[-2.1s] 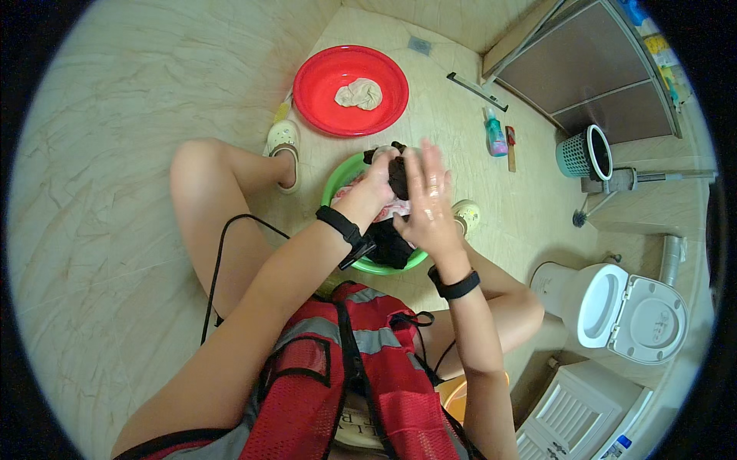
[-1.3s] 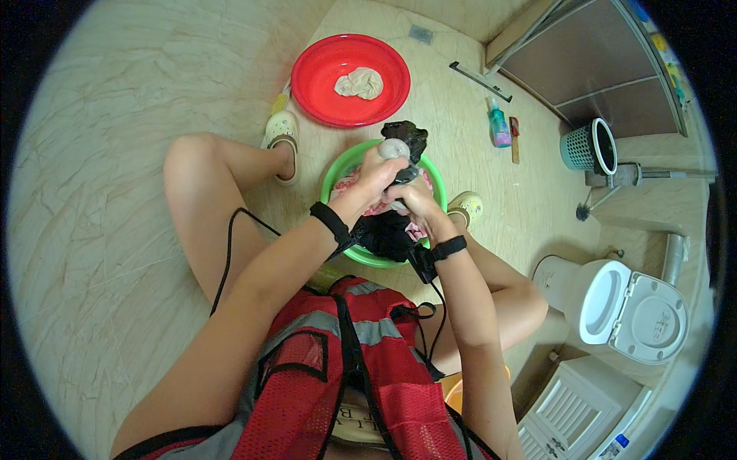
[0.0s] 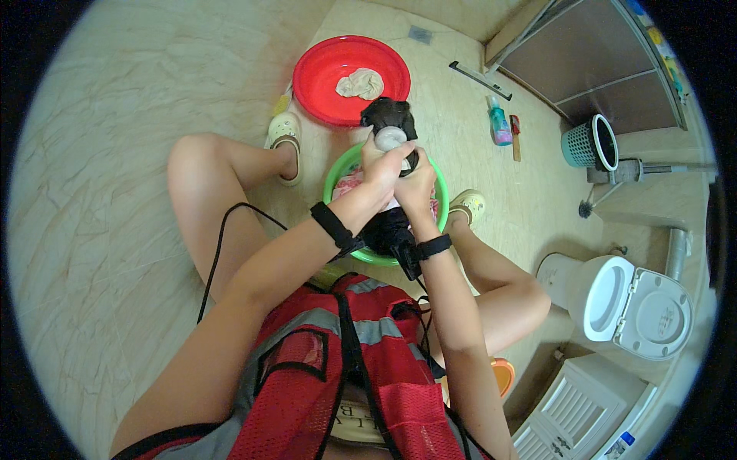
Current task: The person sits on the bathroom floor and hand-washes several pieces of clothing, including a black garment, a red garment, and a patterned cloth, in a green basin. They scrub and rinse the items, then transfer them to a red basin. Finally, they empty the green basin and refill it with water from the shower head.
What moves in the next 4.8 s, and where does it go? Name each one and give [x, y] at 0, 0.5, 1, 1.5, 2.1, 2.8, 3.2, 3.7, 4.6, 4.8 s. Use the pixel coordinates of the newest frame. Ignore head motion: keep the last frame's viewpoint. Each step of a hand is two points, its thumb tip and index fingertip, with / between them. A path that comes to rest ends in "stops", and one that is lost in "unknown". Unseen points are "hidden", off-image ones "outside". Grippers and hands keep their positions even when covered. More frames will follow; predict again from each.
small black and pale grey garment: [393, 136] [403, 154] [401, 172] [392, 204] [388, 139] [354, 72] stops
pink and white patterned cloth: [351, 186] [351, 186] [351, 186] [351, 186] [351, 186] [387, 188] [389, 180] [402, 193] [450, 211] [417, 194]
left hand: [410, 144]/[398, 132] [420, 154]/[416, 149] [419, 166]/[416, 161] [414, 178]/[419, 170] [407, 100]/[409, 113] [359, 219]/[362, 185] [364, 181]/[368, 180] [431, 157]/[436, 157] [537, 116]/[536, 111] [440, 164]/[447, 155]
right hand: [390, 165]/[407, 147] [386, 196]/[384, 187] [427, 145]/[404, 142] [421, 138]/[417, 155] [458, 127]/[434, 133] [408, 207]/[413, 208] [400, 234]/[402, 227] [388, 209]/[408, 174] [472, 143]/[469, 135] [429, 180]/[427, 173]

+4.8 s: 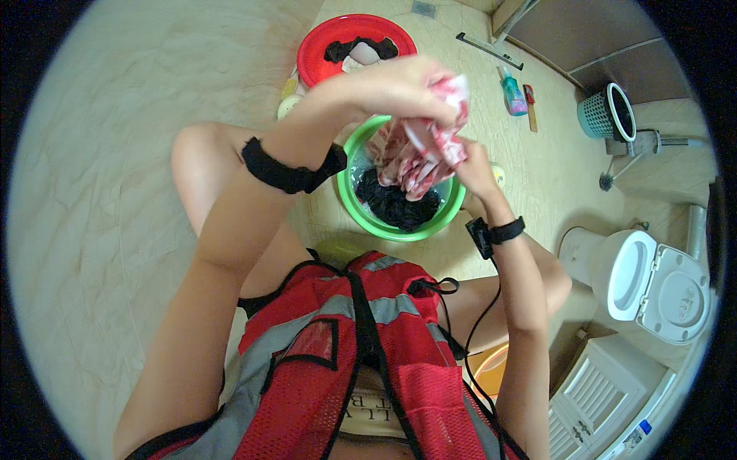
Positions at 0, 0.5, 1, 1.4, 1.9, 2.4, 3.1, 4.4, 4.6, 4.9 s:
pink and white patterned cloth: [421, 147] [408, 150] [407, 156] [404, 157] [403, 145] [403, 135] stops
dark red garment: hidden hidden hidden hidden hidden [377, 205] [413, 170] [401, 133] [404, 120] [413, 111]
large black garment: [397, 204] [397, 204] [397, 204] [397, 204] [397, 204] [391, 200] [428, 195] [418, 188] stops
left hand: [451, 126]/[458, 118] [384, 186]/[393, 149] [387, 190]/[385, 174] [385, 185]/[384, 179] [376, 176]/[363, 163] [387, 192]/[383, 191] [389, 200]/[379, 176] [400, 118]/[409, 111] [417, 94]/[422, 91] [368, 81]/[399, 90]
right hand: [444, 150]/[442, 143] [409, 204]/[426, 153] [409, 215]/[416, 186] [410, 205]/[416, 195] [424, 176]/[425, 168] [383, 209]/[398, 174] [461, 160]/[465, 158] [424, 140]/[415, 132] [438, 123]/[424, 114] [462, 101]/[441, 81]

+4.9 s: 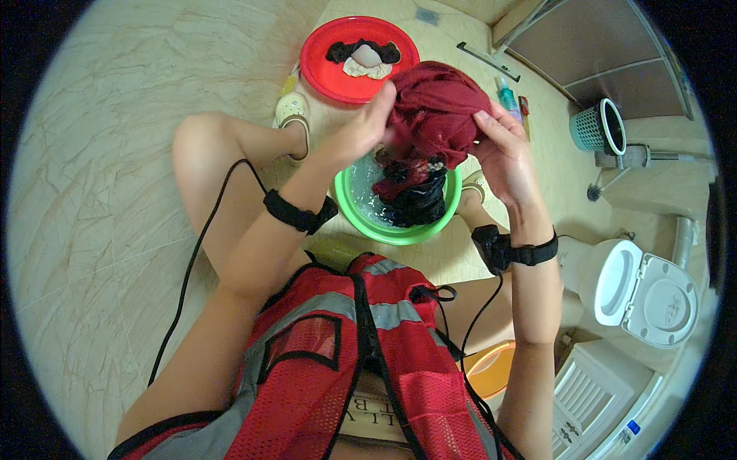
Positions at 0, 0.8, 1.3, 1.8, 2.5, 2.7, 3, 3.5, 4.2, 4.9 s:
dark red garment: [432, 115] [388, 181] [373, 186] [376, 178] [382, 164] [384, 170] [379, 185] [364, 194] [366, 200] [389, 163]
left hand: [388, 83]/[412, 95] [366, 184]/[368, 179] [360, 206]/[369, 189] [360, 198]/[365, 191] [373, 154]/[375, 150] [364, 151]/[368, 146] [356, 171]/[362, 166] [361, 206]/[361, 204] [359, 206]/[362, 199] [404, 146]/[400, 152]
right hand: [480, 110]/[460, 90] [386, 173]/[392, 170] [373, 212]/[373, 195] [371, 199]/[372, 195] [398, 157]/[404, 158] [404, 155]/[405, 160] [396, 185]/[401, 184] [360, 217]/[367, 202] [369, 224]/[368, 211] [368, 175]/[384, 154]

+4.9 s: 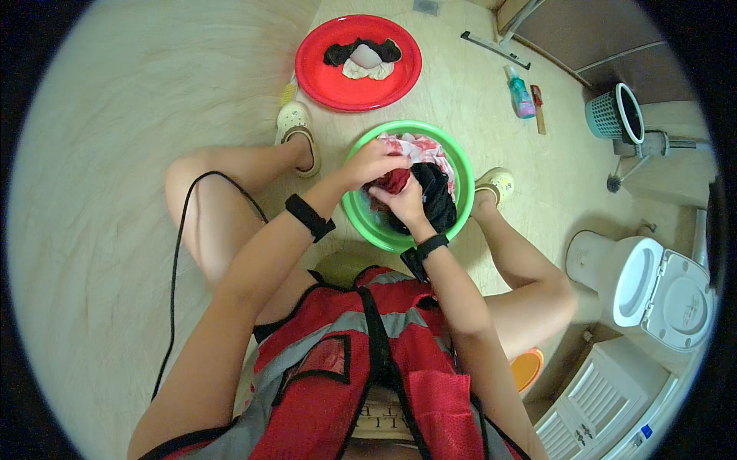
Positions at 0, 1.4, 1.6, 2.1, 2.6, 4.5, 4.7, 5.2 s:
dark red garment: [393, 179] [432, 164] [416, 184] [403, 169] [412, 179] [404, 152] [413, 148] [410, 164]
left hand: [406, 162]/[403, 168] [404, 146]/[428, 142] [399, 164]/[422, 161] [400, 168]/[399, 160] [403, 158]/[417, 153] [386, 124]/[400, 125] [392, 122]/[411, 125] [402, 130]/[406, 134]
right hand: [373, 192]/[389, 167] [440, 192]/[450, 156] [433, 206]/[437, 170] [407, 196]/[415, 176] [403, 203]/[401, 193] [391, 200]/[430, 153] [411, 179]/[437, 147] [412, 214]/[428, 147]

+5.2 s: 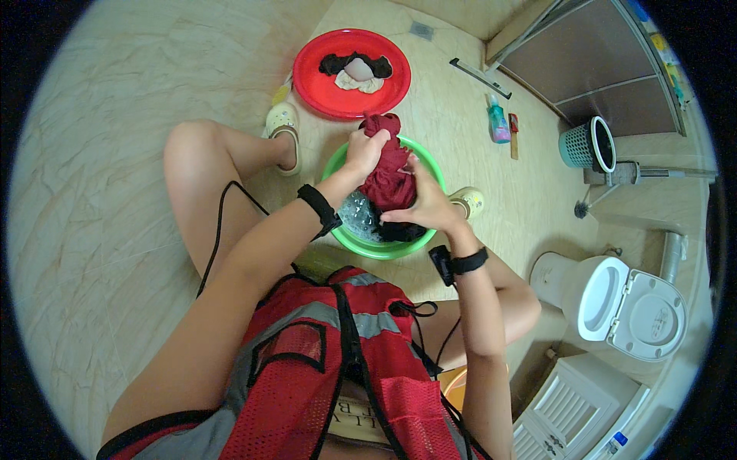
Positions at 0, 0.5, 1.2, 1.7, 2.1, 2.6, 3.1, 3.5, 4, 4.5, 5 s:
dark red garment: [388, 169] [380, 182] [384, 177] [375, 194] [375, 191] [389, 162] [365, 76] [344, 78] stops
large black garment: [401, 230] [401, 230] [401, 230] [401, 230] [401, 230] [401, 230] [401, 230] [399, 192] [390, 204] [378, 252] [377, 308]
left hand: [386, 134]/[389, 138] [399, 164]/[399, 160] [405, 179]/[411, 152] [393, 181]/[395, 165] [391, 182]/[388, 165] [396, 161]/[402, 151] [374, 94]/[383, 56] [356, 197]/[348, 188] [358, 215]/[355, 199] [396, 190]/[394, 168] [374, 143]/[374, 129]
right hand: [389, 209]/[410, 149] [395, 162]/[394, 139] [404, 143]/[410, 125] [406, 167]/[395, 139] [399, 176]/[402, 159] [377, 175]/[380, 152] [416, 165]/[422, 158] [400, 202]/[401, 184] [403, 206]/[405, 204] [447, 183]/[452, 181] [514, 163]/[526, 158]

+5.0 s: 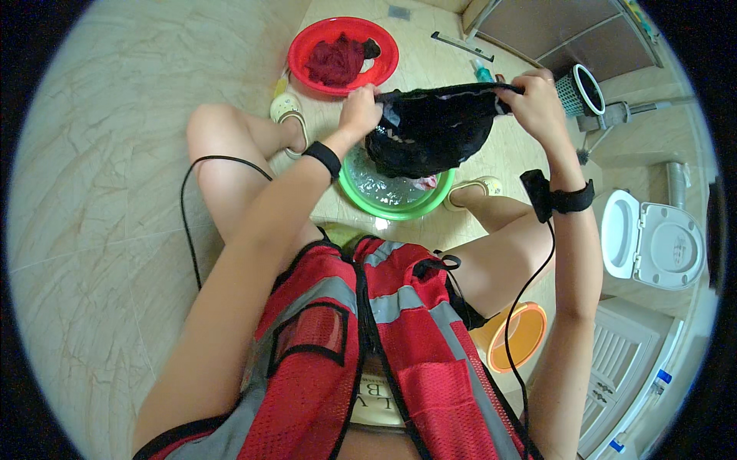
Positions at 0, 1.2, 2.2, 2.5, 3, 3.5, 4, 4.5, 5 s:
large black garment: [432, 130] [407, 140] [380, 181] [383, 180] [385, 176] [380, 181] [392, 165] [420, 150] [537, 143]
left hand: [380, 105]/[378, 93] [381, 161]/[374, 143] [363, 182]/[374, 167] [367, 185]/[373, 169] [363, 205]/[371, 187] [370, 188]/[373, 182] [370, 188]/[360, 177] [361, 129]/[361, 115] [378, 98]/[379, 76]
right hand: [505, 88]/[515, 85] [436, 159]/[440, 154] [396, 196]/[401, 179] [395, 198]/[401, 186] [386, 198]/[390, 177] [388, 197]/[390, 187] [400, 203]/[408, 191] [424, 144]/[437, 141] [487, 104]/[481, 105]

